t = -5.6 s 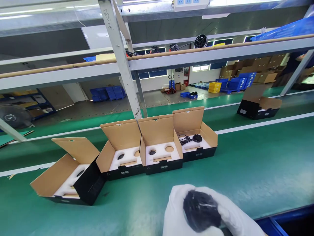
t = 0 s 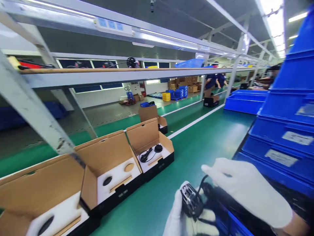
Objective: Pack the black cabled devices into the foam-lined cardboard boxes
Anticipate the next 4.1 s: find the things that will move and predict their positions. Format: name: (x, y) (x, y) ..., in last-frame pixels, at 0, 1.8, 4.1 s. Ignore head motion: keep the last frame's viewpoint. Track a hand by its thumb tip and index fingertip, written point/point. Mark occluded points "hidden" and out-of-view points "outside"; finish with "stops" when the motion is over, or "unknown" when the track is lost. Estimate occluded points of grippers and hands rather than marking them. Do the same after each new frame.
black cabled device: (192, 200) (130, 222) (125, 169)

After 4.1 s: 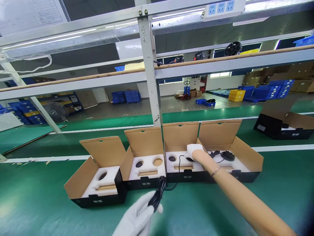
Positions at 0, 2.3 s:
right hand: (186, 155)/(188, 151) (235, 172)/(231, 166)

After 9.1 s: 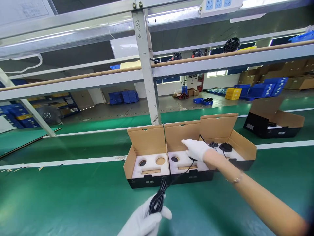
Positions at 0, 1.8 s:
right hand: (188, 155)/(184, 149) (186, 152)/(186, 155)

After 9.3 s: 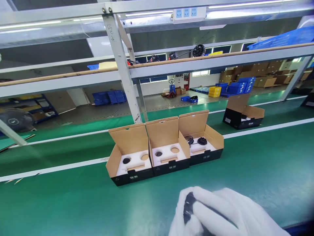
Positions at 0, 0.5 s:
black cabled device: (191, 208) (172, 133)

